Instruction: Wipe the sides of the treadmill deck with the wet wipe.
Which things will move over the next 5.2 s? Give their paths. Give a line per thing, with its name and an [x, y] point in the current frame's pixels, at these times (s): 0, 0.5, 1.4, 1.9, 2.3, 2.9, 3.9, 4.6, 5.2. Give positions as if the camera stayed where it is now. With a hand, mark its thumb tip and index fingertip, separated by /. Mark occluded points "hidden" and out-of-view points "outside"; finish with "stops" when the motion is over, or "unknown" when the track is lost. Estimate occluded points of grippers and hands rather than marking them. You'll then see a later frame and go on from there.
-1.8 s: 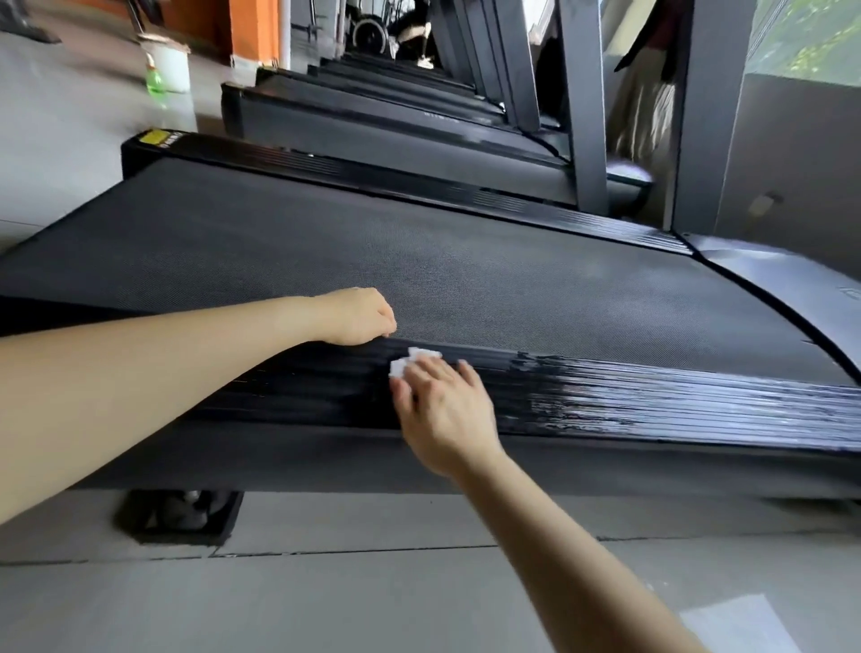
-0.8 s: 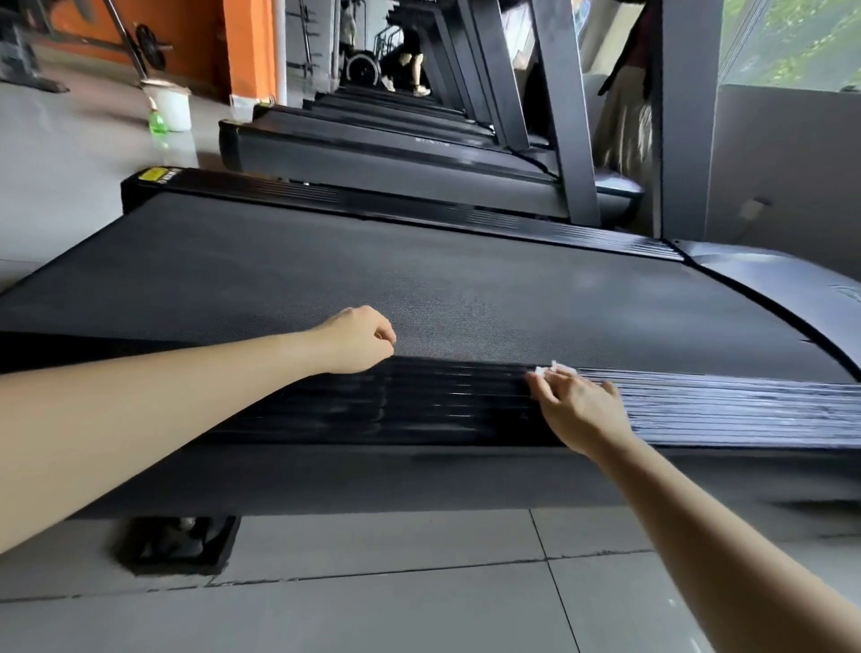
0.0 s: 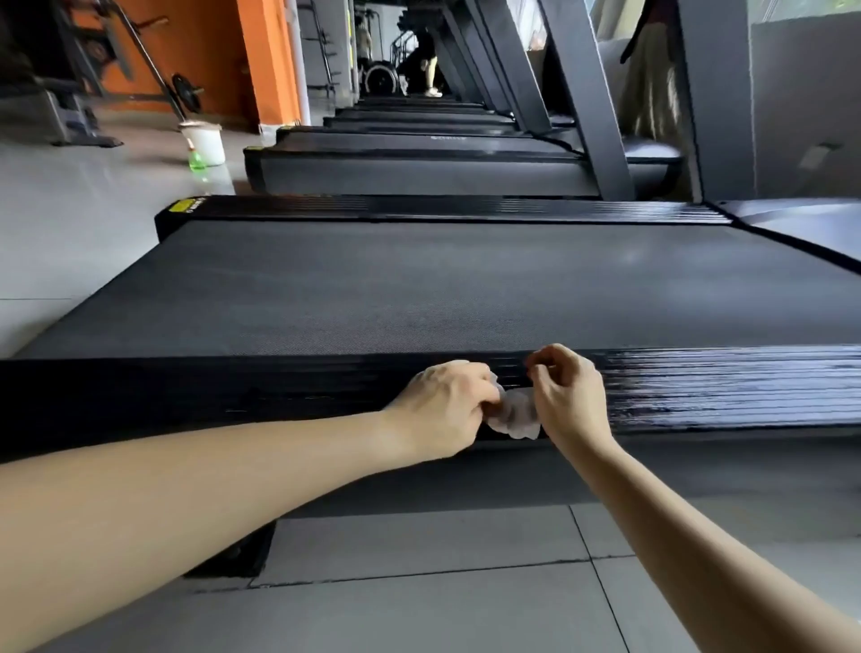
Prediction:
white wet wipe: [515, 412] [299, 341] [347, 360] [190, 379] [423, 378] [357, 414] [460, 459] [470, 483] [395, 511]
left hand: [467, 404]/[490, 416] [279, 348]/[284, 350] [341, 352]/[319, 373] [156, 394]/[176, 387] [419, 403]/[425, 388] [360, 439]/[371, 438] [456, 458]/[459, 484] [469, 490]/[485, 493] [396, 511]/[390, 511]
right hand: [538, 367]/[525, 368] [466, 361]/[463, 375] [458, 369]/[461, 380] [459, 386]/[459, 377] [449, 369]/[458, 374] [459, 381]/[448, 368] stops

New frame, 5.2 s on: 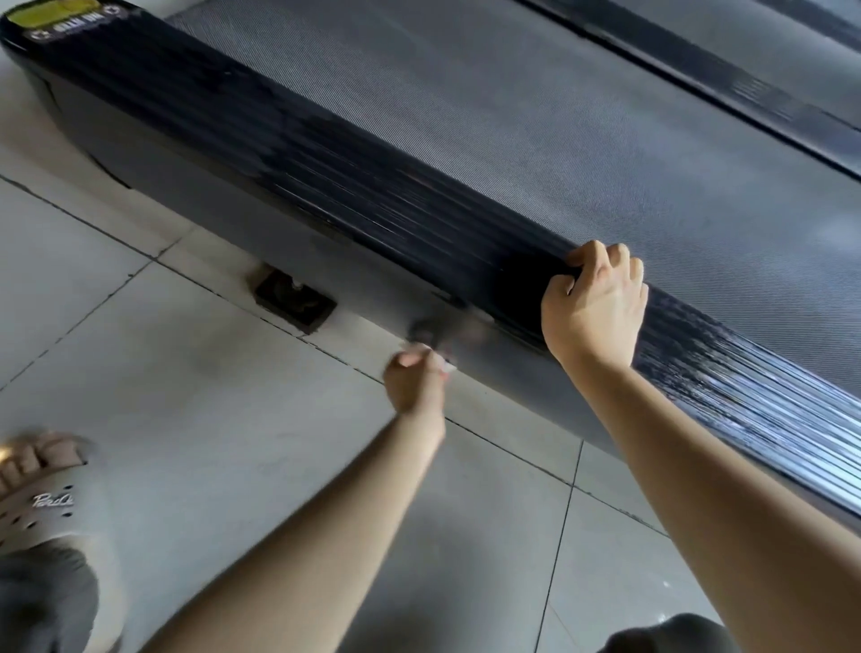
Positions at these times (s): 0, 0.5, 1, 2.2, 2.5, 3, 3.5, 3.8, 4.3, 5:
white wet wipe: [441, 361] [382, 330] [493, 395] [284, 273] [398, 343] [350, 299] [309, 275] [322, 277] [304, 253] [246, 205]
left hand: [443, 361]/[437, 359] [387, 335]/[384, 336] [479, 387]/[488, 382] [298, 281]/[290, 275] [396, 336]/[390, 330] [363, 311]/[358, 301] [301, 273]/[299, 261] [310, 277]/[312, 273] [321, 268]/[308, 255] [256, 224]/[250, 206]
right hand: [576, 282]/[573, 265] [575, 280]/[575, 265] [575, 283]/[575, 268] [407, 230]/[420, 214] [407, 232]/[419, 218] [411, 232]/[423, 227] [413, 232]/[423, 233] [413, 239]/[424, 218] stops

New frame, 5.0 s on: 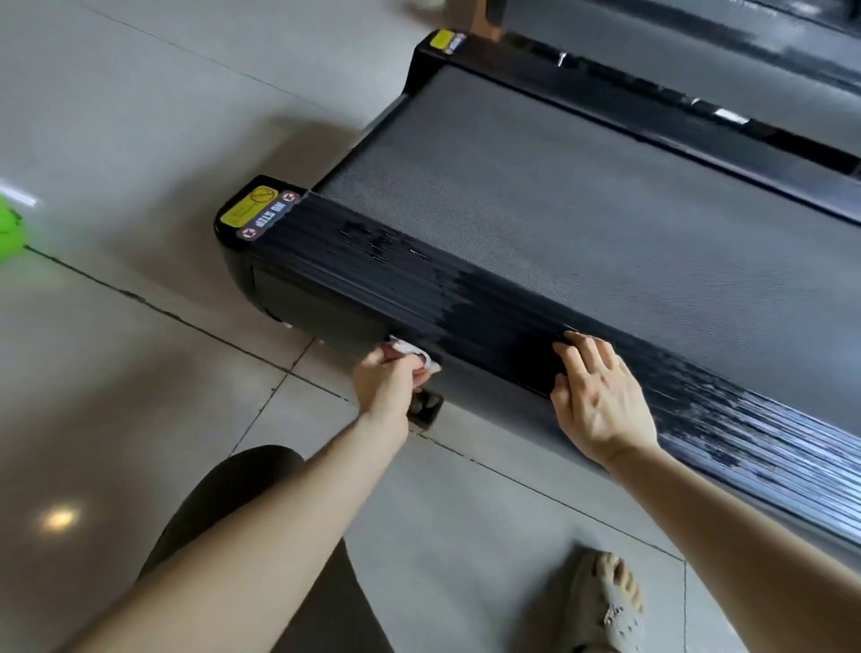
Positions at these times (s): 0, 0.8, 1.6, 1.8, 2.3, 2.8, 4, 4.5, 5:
white wet wipe: [416, 354] [420, 317] [531, 357] [495, 332] [526, 341] [526, 304] [456, 310] [478, 283] [425, 272]
left hand: [424, 368]/[420, 355] [402, 325]/[413, 316] [540, 447]/[514, 342] [507, 409]/[479, 317] [534, 419]/[515, 327] [538, 354]/[518, 291] [473, 391]/[445, 297] [489, 335]/[478, 281] [455, 335]/[416, 261]
right hand: [564, 377]/[564, 351] [563, 378]/[563, 351] [564, 377]/[562, 354] [564, 377]/[562, 352] [562, 360]/[559, 352] [558, 358]/[559, 347] [508, 324]/[511, 317] [497, 323]/[507, 314] [498, 321]/[507, 315]

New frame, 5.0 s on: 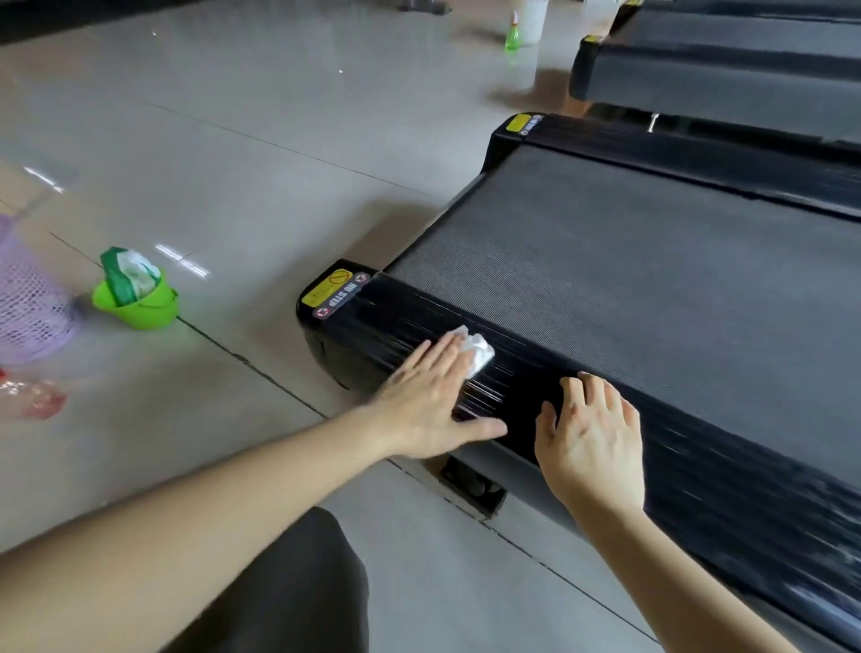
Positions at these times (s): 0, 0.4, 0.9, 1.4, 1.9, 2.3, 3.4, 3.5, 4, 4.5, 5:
white wet wipe: [475, 351] [349, 290] [439, 364] [470, 399] [340, 304] [463, 363] [335, 322] [351, 337] [565, 521] [416, 417] [428, 430]
left hand: [502, 422]/[469, 339] [385, 322]/[339, 285] [452, 442]/[428, 351] [486, 485]/[466, 384] [327, 316]/[330, 319] [451, 363]/[446, 375] [342, 329]/[333, 335] [357, 345]/[353, 353] [559, 509]/[561, 526] [429, 430]/[432, 425] [445, 452]/[444, 440]

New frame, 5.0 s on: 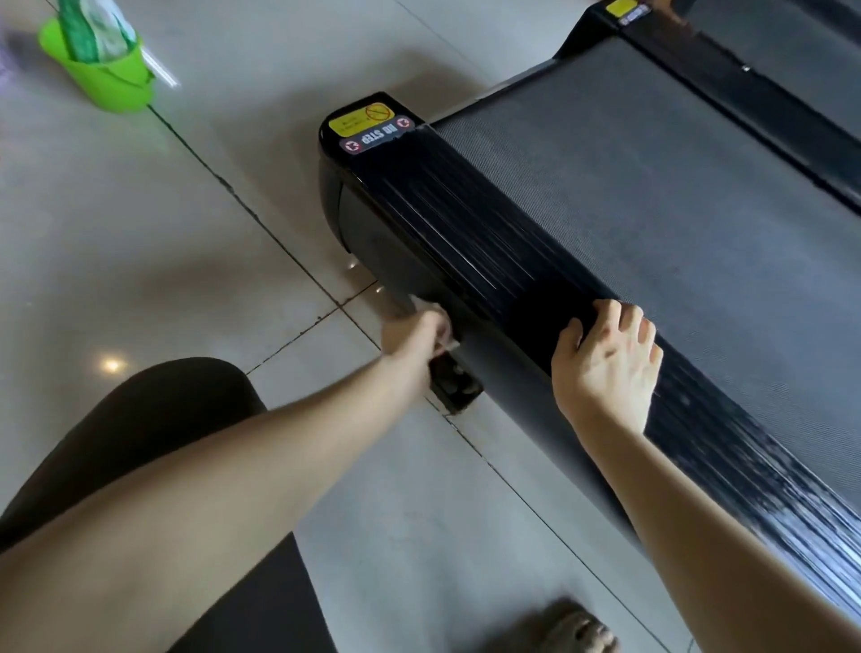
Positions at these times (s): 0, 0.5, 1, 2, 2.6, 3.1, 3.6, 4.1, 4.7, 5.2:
white wet wipe: [433, 316] [545, 454] [428, 341] [481, 395] [375, 285] [385, 301] [367, 252] [351, 202] [372, 221] [350, 137]
left hand: [445, 343]/[446, 331] [558, 473]/[554, 462] [441, 340]/[441, 341] [493, 410]/[491, 396] [379, 293]/[387, 288] [387, 302]/[408, 302] [366, 245]/[384, 235] [359, 226]/[333, 185] [388, 242]/[370, 209] [384, 152]/[372, 144]
right hand: [578, 324]/[596, 319] [578, 321]/[596, 317] [581, 323]/[599, 316] [581, 329]/[598, 326] [435, 251]/[462, 218] [434, 251]/[463, 222] [434, 251]/[463, 221] [434, 250]/[463, 221] [435, 250]/[463, 225] [437, 240]/[457, 230]

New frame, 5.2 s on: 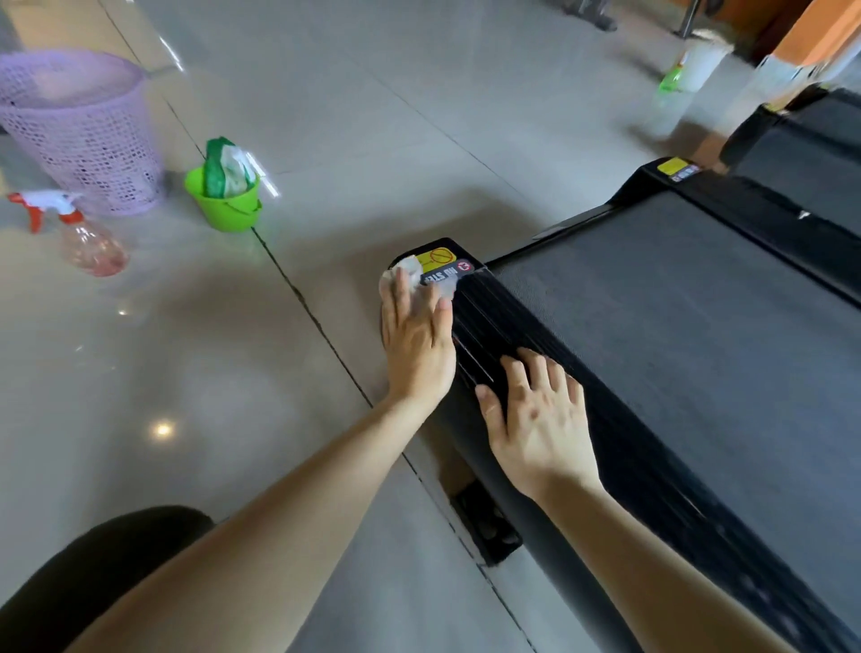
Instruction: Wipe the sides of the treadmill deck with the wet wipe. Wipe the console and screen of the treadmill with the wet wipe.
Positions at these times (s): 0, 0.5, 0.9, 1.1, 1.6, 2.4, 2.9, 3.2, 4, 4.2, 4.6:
white wet wipe: [414, 280] [452, 281] [594, 436] [511, 311] [620, 499] [634, 558] outside hidden hidden hidden hidden
left hand: [444, 297]/[433, 283] [477, 323]/[456, 269] [572, 520]/[597, 427] [529, 377]/[517, 305] [600, 625]/[624, 496] [626, 578]/[677, 586] unknown
right hand: [488, 386]/[509, 372] [531, 388]/[540, 376] [664, 479]/[655, 487] [661, 476]/[654, 483] [700, 490]/[676, 491] [683, 512]/[661, 485] unknown

